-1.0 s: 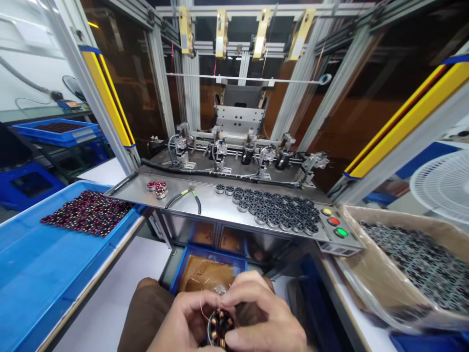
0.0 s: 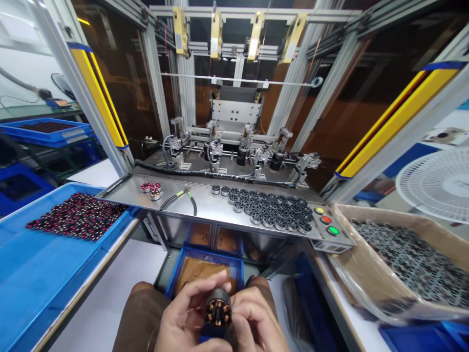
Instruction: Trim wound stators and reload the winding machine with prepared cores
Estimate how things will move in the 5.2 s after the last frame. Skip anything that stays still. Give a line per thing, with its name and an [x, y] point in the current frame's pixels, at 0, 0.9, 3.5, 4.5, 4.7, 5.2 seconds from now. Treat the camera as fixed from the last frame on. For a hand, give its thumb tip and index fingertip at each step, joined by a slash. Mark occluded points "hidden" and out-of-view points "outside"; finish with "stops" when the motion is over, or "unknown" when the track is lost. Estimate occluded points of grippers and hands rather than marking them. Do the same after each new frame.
copper-wound stator: [218, 309] [224, 310] [230, 324] [234, 316] [227, 316] [220, 301]
left hand: [229, 350]/[215, 287] [198, 334]/[206, 314] [224, 337]/[235, 316] [227, 316]/[236, 315] [209, 334]/[216, 287] [216, 326]/[218, 278]

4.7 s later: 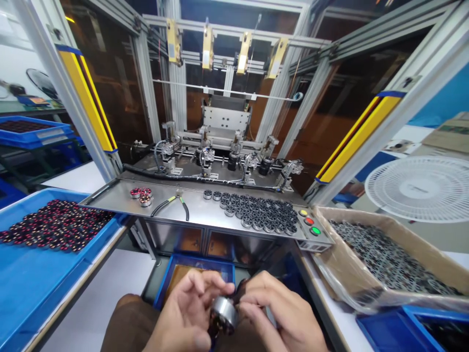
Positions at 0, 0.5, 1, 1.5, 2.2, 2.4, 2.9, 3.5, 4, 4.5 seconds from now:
copper-wound stator: [224, 316] [217, 303] [223, 304] [216, 289] [224, 301] [224, 309] [217, 306] [214, 306] [200, 328] hidden
left hand: [208, 334]/[212, 289] [213, 327]/[214, 281] [220, 315]/[227, 293] [219, 310]/[210, 287] [218, 340]/[206, 267] [226, 344]/[222, 287] [223, 335]/[223, 290] [209, 313]/[224, 289] [205, 340]/[217, 317] unknown
right hand: [248, 306]/[241, 317] [246, 302]/[240, 316] [247, 300]/[242, 313] [235, 296]/[235, 321] [234, 327]/[213, 302] [220, 322]/[225, 296] [233, 322]/[232, 323] [249, 312]/[247, 316] [242, 318]/[238, 319] [189, 260]/[192, 266]

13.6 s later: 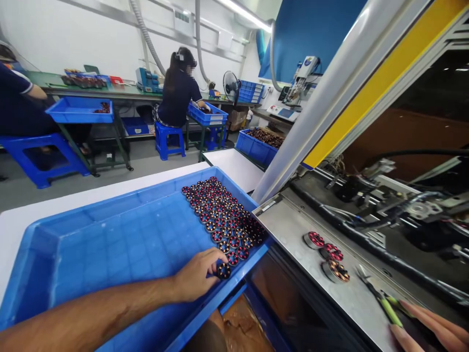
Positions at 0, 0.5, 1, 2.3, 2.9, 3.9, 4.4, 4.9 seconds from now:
green and black wire cutters: [407, 318] [396, 312] outside outside stops
left hand: [214, 280]/[228, 266] [246, 259]/[253, 249] [340, 254]/[336, 241] unknown

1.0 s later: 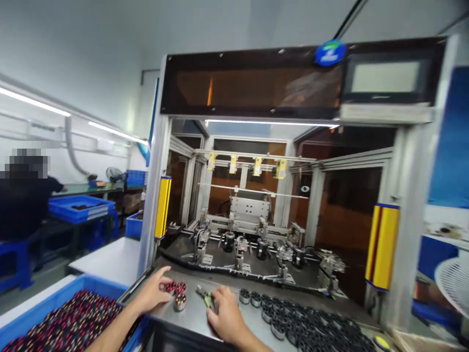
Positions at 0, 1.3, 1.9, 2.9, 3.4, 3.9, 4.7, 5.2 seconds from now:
red-wound stator: [170, 287] outside outside outside outside outside outside outside
green and black wire cutters: [209, 299] [215, 307] stops
left hand: [175, 280]/[176, 273] outside outside outside outside outside outside outside
right hand: [210, 309]/[210, 299] outside outside outside outside outside outside outside

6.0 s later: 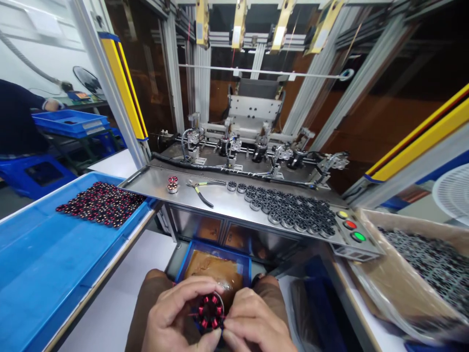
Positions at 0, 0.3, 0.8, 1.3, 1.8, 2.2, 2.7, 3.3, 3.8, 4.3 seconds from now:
red-wound stator: [210, 312] [213, 322] [219, 316] [221, 312] [221, 301] [222, 304] [222, 308] [222, 316] [220, 313] [224, 316]
left hand: [217, 324]/[216, 291] [218, 344]/[221, 297] [224, 346]/[227, 294] [232, 337]/[216, 288] [211, 313]/[226, 296] [198, 320]/[212, 307] [217, 321]/[224, 306] [227, 344]/[211, 301] [218, 338]/[206, 301] [221, 325]/[229, 310]
right hand: [232, 333]/[225, 330] outside/[223, 315] [233, 333]/[230, 333] [238, 315]/[234, 322] [238, 309]/[234, 318] [239, 299]/[236, 311] [245, 322]/[238, 323] [235, 300]/[234, 315] [240, 297]/[237, 313] [250, 346]/[250, 313]

